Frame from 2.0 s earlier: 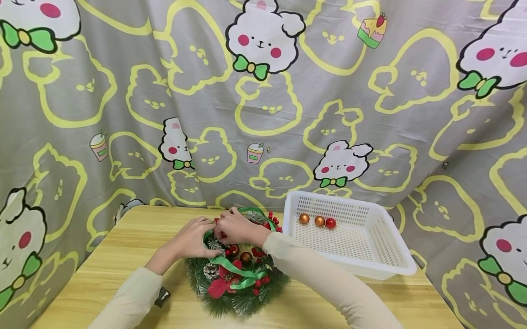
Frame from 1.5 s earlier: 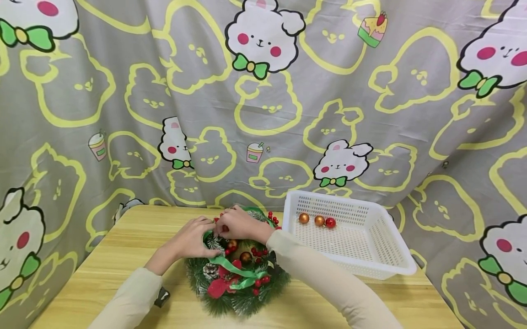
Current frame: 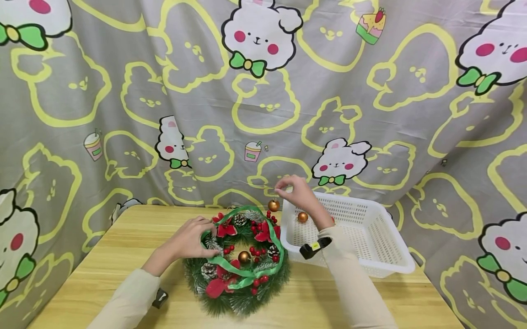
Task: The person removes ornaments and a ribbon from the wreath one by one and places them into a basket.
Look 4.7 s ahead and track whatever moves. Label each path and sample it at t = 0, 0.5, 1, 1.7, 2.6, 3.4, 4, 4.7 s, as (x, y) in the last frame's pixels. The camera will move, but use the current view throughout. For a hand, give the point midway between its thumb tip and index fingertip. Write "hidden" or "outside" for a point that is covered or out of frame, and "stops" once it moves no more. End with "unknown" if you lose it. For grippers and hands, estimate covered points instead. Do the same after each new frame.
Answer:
gold ball ornament: (273, 206) (299, 206) (306, 214) (304, 221) (302, 226) stops
right hand: (275, 192) (303, 192) (309, 202) (309, 210) (312, 215) (313, 215) (297, 203) (263, 232)

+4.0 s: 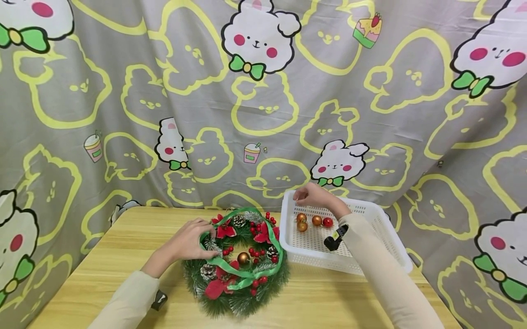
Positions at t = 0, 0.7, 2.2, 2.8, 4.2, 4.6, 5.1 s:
gold ball ornament: (243, 259) (243, 259) (244, 259) (245, 258) (244, 228) (279, 203) (323, 202)
right hand: (295, 204) (262, 233) (260, 257) (256, 255) (255, 212) (283, 186) (328, 187)

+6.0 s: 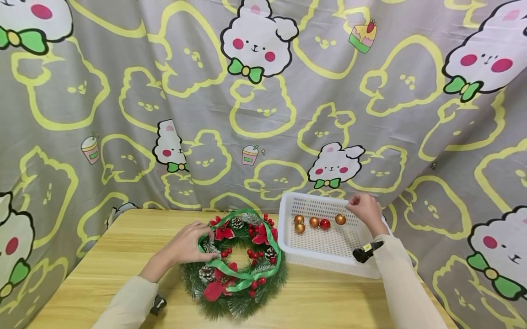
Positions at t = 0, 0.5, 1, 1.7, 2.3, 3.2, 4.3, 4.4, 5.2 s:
right hand: (353, 208) (356, 217) (355, 220) (354, 219) (354, 216) (308, 197) (252, 212) stops

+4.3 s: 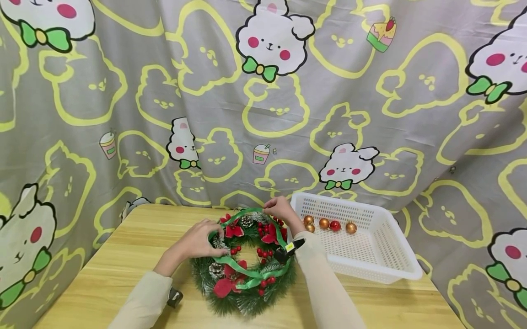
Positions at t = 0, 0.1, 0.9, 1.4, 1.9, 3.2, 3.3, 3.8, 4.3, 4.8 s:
green ribbon: (256, 258) (256, 258) (261, 252) (275, 231) (279, 224) (290, 213) (291, 211) (297, 209) (301, 205) (307, 204)
right hand: (263, 211) (262, 212) (261, 209) (263, 198) (267, 190) (284, 175) (286, 175) (300, 174) (312, 170) (331, 165)

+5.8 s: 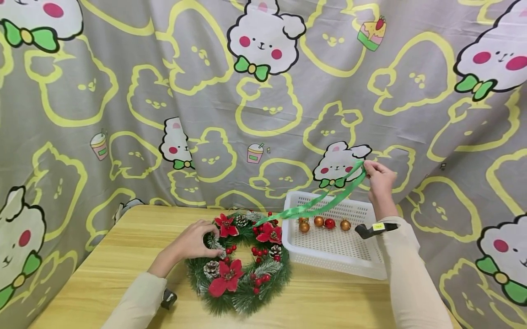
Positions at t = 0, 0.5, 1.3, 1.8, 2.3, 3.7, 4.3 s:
green ribbon: (331, 201) (363, 207) (377, 210) (360, 220) (329, 227) (324, 237) (328, 240)
right hand: (366, 161) (387, 170) (423, 176) (368, 178) (317, 192) (334, 222) (343, 227)

